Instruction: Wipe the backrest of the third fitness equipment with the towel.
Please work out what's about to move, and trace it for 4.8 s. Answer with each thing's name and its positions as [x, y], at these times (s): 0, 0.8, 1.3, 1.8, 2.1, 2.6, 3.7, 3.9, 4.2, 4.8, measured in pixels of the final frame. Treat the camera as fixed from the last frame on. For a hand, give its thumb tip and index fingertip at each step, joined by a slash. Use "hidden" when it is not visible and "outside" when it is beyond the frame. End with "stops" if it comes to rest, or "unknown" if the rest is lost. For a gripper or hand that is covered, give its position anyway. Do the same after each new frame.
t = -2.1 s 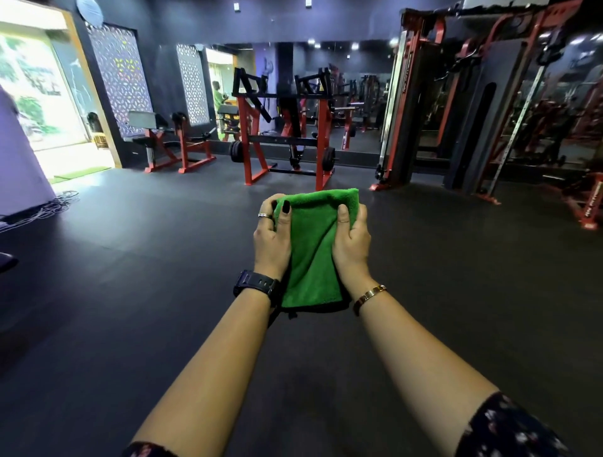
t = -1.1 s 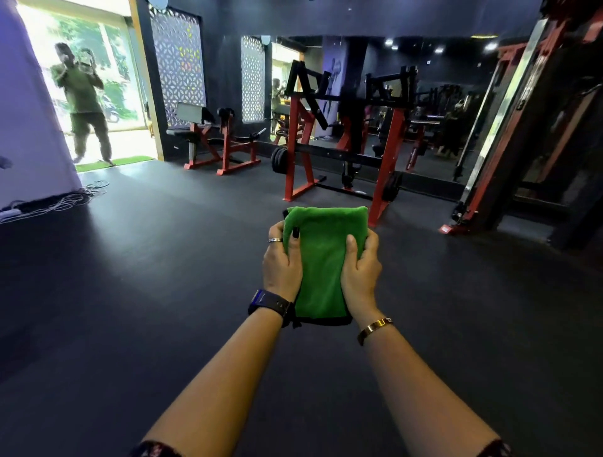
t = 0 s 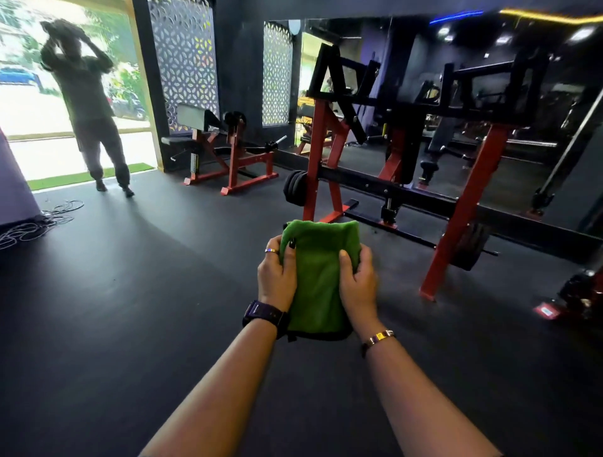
green towel: [318, 277] [300, 159] [268, 137] [253, 125] [253, 119] [265, 118] [312, 112] [321, 113] [334, 112] [358, 116]
left hand: [289, 243]/[289, 236] [285, 146]/[285, 148] [260, 126]/[257, 126] [245, 117]/[244, 118] [247, 109]/[246, 110] [261, 111]/[261, 112] [311, 106]/[311, 106] [320, 107]/[321, 107] [333, 106]/[335, 106] [360, 111]/[362, 111]
right hand: [345, 252]/[347, 246] [309, 149]/[309, 149] [274, 128]/[274, 131] [258, 117]/[258, 120] [259, 111]/[259, 113] [271, 113]/[272, 116] [318, 107]/[318, 111] [327, 108]/[327, 112] [339, 108]/[339, 111] [363, 112]/[361, 114]

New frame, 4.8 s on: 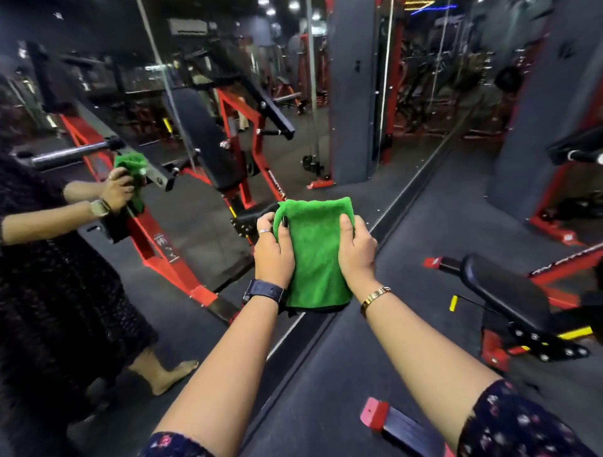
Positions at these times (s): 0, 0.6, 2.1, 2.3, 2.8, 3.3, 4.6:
green towel: [316, 253] [411, 186] [535, 139] [551, 136] [570, 130] [592, 131] outside
left hand: [281, 223]/[276, 214] [391, 158]/[390, 156] [532, 117]/[537, 118] [548, 115]/[554, 116] [577, 110]/[587, 111] outside outside
right hand: [346, 217]/[347, 233] [443, 165]/[440, 180] [569, 123]/[560, 133] [584, 120]/[575, 131] [600, 118]/[590, 130] outside outside

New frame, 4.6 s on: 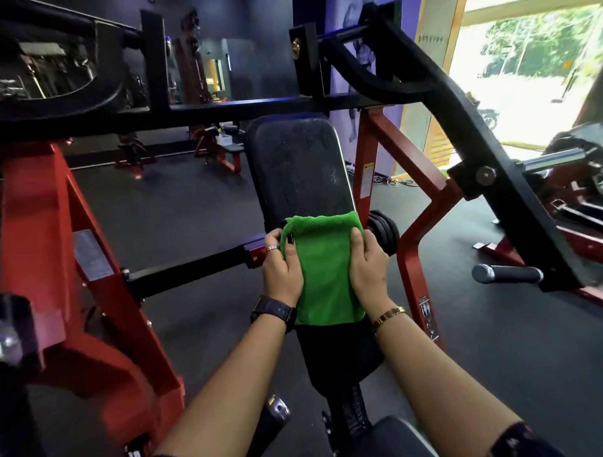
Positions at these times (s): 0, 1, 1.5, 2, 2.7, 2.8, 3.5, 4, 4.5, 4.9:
green towel: [325, 269] [319, 212] [301, 176] [306, 173] [285, 133] [268, 145] [293, 131] [316, 142] [317, 139] [333, 161]
left hand: [288, 240]/[282, 232] [290, 194]/[280, 191] [274, 163]/[269, 159] [267, 178]/[254, 162] [267, 178]/[255, 164] [266, 181]/[253, 166] [268, 181]/[255, 164] [259, 157]/[247, 142] [255, 137]/[255, 120] [274, 127]/[277, 112]
right hand: [356, 230]/[355, 252] [336, 201]/[343, 188] [321, 168]/[323, 162] [282, 173]/[298, 148] [261, 137]/[258, 115] [246, 153]/[241, 139] [272, 127]/[275, 108] [302, 135]/[313, 117] [297, 126]/[306, 110] [320, 153]/[333, 139]

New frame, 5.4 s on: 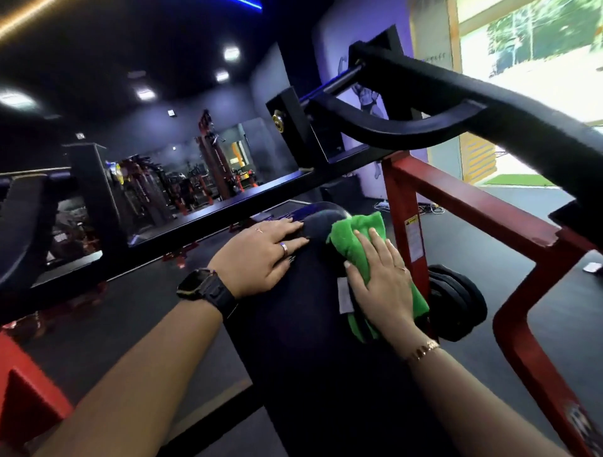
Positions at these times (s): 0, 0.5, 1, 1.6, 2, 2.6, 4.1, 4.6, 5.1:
green towel: [377, 273] [360, 252] [351, 245] [362, 259] [335, 359] [372, 319] [446, 388] [443, 389] [441, 381]
left hand: [289, 255]/[301, 238] [289, 254]/[299, 228] [296, 257]/[290, 222] [298, 257]/[298, 220] [299, 257]/[298, 220] [299, 257]/[298, 221] [367, 264]/[377, 248] [369, 234]/[366, 237] [379, 253]/[382, 255]
right hand: [349, 263]/[360, 229] [336, 246]/[347, 216] [315, 224]/[323, 199] [325, 257]/[334, 221] [308, 395]/[288, 340] [339, 323]/[344, 279] [419, 340]/[434, 322] [417, 362]/[430, 326] [421, 354]/[436, 323]

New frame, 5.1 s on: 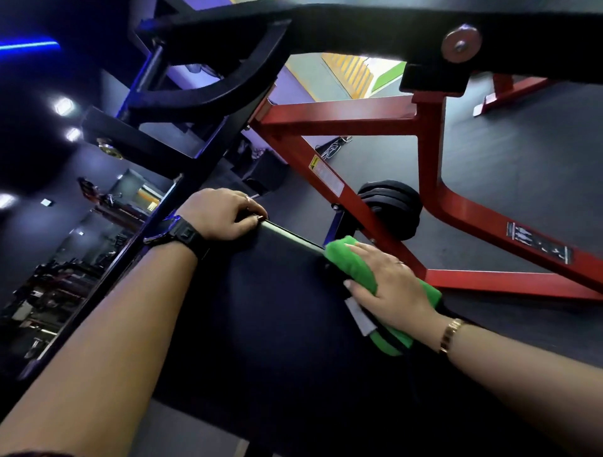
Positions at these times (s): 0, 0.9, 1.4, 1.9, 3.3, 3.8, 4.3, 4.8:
green towel: [381, 292] [415, 318] [433, 323] [449, 328] [425, 382] [427, 390] [414, 363] [457, 396]
left hand: [263, 219]/[273, 217] [342, 272]/[351, 257] [374, 292]/[382, 269] [378, 292]/[383, 270] [377, 288]/[385, 270] [375, 288]/[387, 271] [375, 285]/[387, 269] [379, 288]/[385, 271]
right hand: [352, 282]/[353, 245] [382, 320]/[386, 276] [409, 323]/[413, 282] [416, 326]/[418, 284] [424, 421]/[385, 388] [419, 419]/[379, 385] [409, 401]/[373, 363] [431, 426]/[402, 377]

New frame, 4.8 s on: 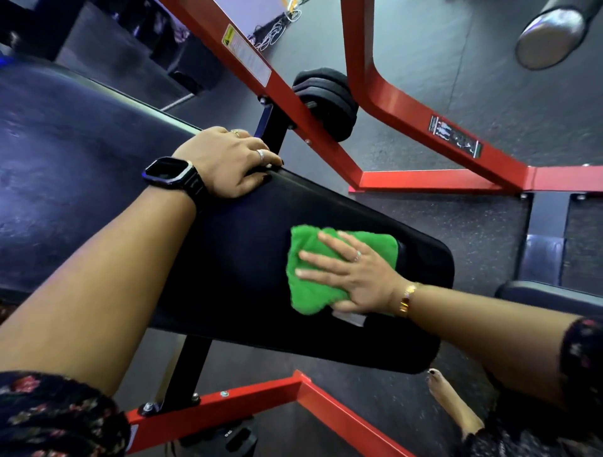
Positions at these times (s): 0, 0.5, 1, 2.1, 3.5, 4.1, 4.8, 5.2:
green towel: [339, 267] [335, 202] [368, 218] [414, 244] [343, 293] [332, 305] [390, 281] [437, 256]
left hand: [267, 174]/[281, 159] [267, 174]/[277, 161] [319, 194]/[330, 180] [350, 218]/[370, 193] [349, 214]/[368, 194] stops
right hand: [317, 292]/[292, 257] [302, 199]/[303, 162] [341, 207]/[346, 180] [388, 238]/[401, 206] [314, 326]/[310, 280] [330, 338]/[302, 314] [373, 308]/[354, 275] [422, 243]/[443, 225]

